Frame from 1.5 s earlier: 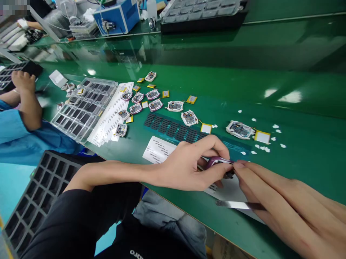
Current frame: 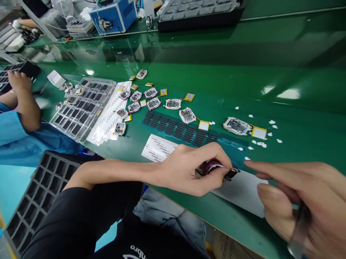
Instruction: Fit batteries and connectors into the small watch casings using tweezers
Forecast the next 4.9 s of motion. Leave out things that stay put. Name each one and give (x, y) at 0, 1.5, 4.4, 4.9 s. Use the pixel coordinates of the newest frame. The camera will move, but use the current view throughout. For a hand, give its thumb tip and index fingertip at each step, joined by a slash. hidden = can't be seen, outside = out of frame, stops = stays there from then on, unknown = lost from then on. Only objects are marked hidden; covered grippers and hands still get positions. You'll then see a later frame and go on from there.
purple watch casing with battery: (215, 168) (214, 155) (228, 171) (225, 170)
left hand: (227, 171)/(225, 171) (222, 158)/(216, 153) (222, 184)/(241, 160) (226, 172)/(236, 162)

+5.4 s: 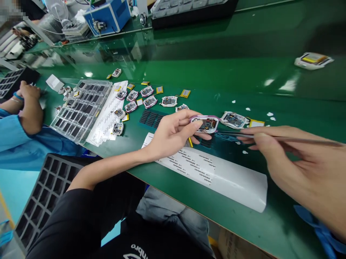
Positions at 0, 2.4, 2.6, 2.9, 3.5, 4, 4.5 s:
metal tweezers: (284, 139) hidden hidden (254, 190) (250, 193) (261, 181) (266, 175)
purple watch casing with battery: (205, 124) (201, 123) (196, 124) (197, 127) (201, 130) (201, 128) (201, 127)
left hand: (207, 122)/(206, 123) (211, 124)/(198, 127) (207, 121)/(192, 127) (210, 127)/(190, 130) (225, 133)/(190, 132) (222, 132)/(199, 122) (222, 135)/(199, 122)

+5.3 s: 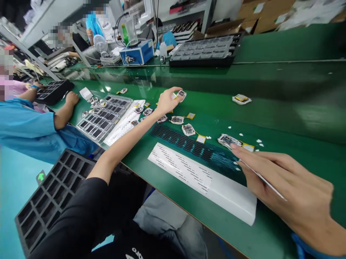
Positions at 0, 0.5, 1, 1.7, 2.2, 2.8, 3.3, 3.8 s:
metal tweezers: (259, 176) (245, 182) (240, 184) (244, 190) (257, 181) (237, 188) (246, 181) (242, 176)
purple watch casing with battery: (181, 96) (156, 99) stops
white watch casing with battery: (229, 141) (229, 141) (229, 141) (232, 122) (216, 160) (209, 160) stops
left hand: (180, 100)/(181, 93) (232, 98)/(240, 90) (235, 109)/(245, 100) (235, 129)/(233, 129) (225, 163)/(222, 161) (216, 161)/(219, 165) (215, 163)/(220, 167) (218, 161)/(220, 162)
right hand: (241, 158)/(237, 147) (232, 170)/(226, 162) (232, 171)/(220, 162) (233, 178)/(219, 169) (235, 161)/(242, 143) (222, 169)/(219, 155) (228, 161)/(222, 143) (249, 166)/(237, 143)

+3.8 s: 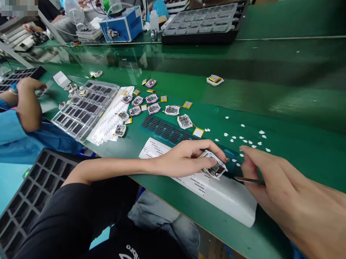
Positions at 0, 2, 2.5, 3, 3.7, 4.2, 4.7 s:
metal tweezers: (251, 181) (255, 193) (260, 192) (269, 177) (250, 166) (258, 170) (276, 161)
white watch casing with battery: (213, 165) (211, 176) (217, 179) (210, 162) (211, 161) (210, 154) (219, 161)
left hand: (222, 162)/(223, 163) (217, 181)/(215, 172) (227, 187)/(216, 173) (226, 164)/(205, 151) (222, 164)/(204, 152) (211, 157)/(208, 148) (215, 160)/(224, 154)
right hand: (257, 166)/(251, 142) (228, 178)/(217, 176) (231, 178)/(222, 183) (265, 158)/(239, 175) (220, 163)/(221, 178) (233, 168)/(228, 176) (267, 148)/(255, 164)

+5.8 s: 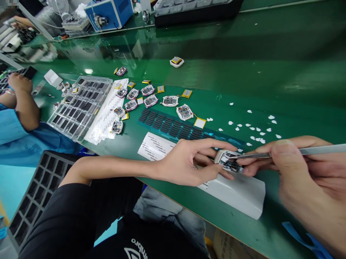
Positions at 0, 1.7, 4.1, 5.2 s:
metal tweezers: (289, 153) (292, 156) (286, 190) (259, 201)
white watch casing with battery: (229, 161) hidden (190, 119) hidden
left hand: (222, 174)/(239, 152) (209, 112)/(208, 109) (206, 121)/(193, 122) (237, 140)/(196, 135)
right hand: (269, 139)/(249, 162) (269, 167)/(257, 159) (263, 177)/(252, 157) (255, 202)/(225, 171)

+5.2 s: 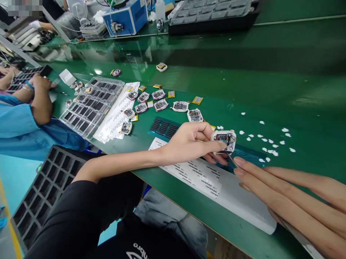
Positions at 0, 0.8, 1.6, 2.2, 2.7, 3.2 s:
metal tweezers: (276, 214) (278, 201) (288, 218) (291, 214) (344, 222) (290, 211)
white watch casing with battery: hidden (223, 138) (182, 73) (178, 71) stops
white watch casing with battery: (195, 116) (195, 116) (195, 116) (198, 111) (240, 119) (241, 165)
left hand: (254, 150)/(209, 142) (231, 144)/(228, 130) (180, 71)/(182, 67) (194, 113)/(199, 107) (245, 112)/(230, 110) (240, 162)/(255, 153)
right hand: (270, 216)/(240, 180) (257, 192)/(241, 166) (270, 195)/(261, 183) (269, 193)/(265, 181) (274, 178)/(259, 171) (247, 168)/(253, 155)

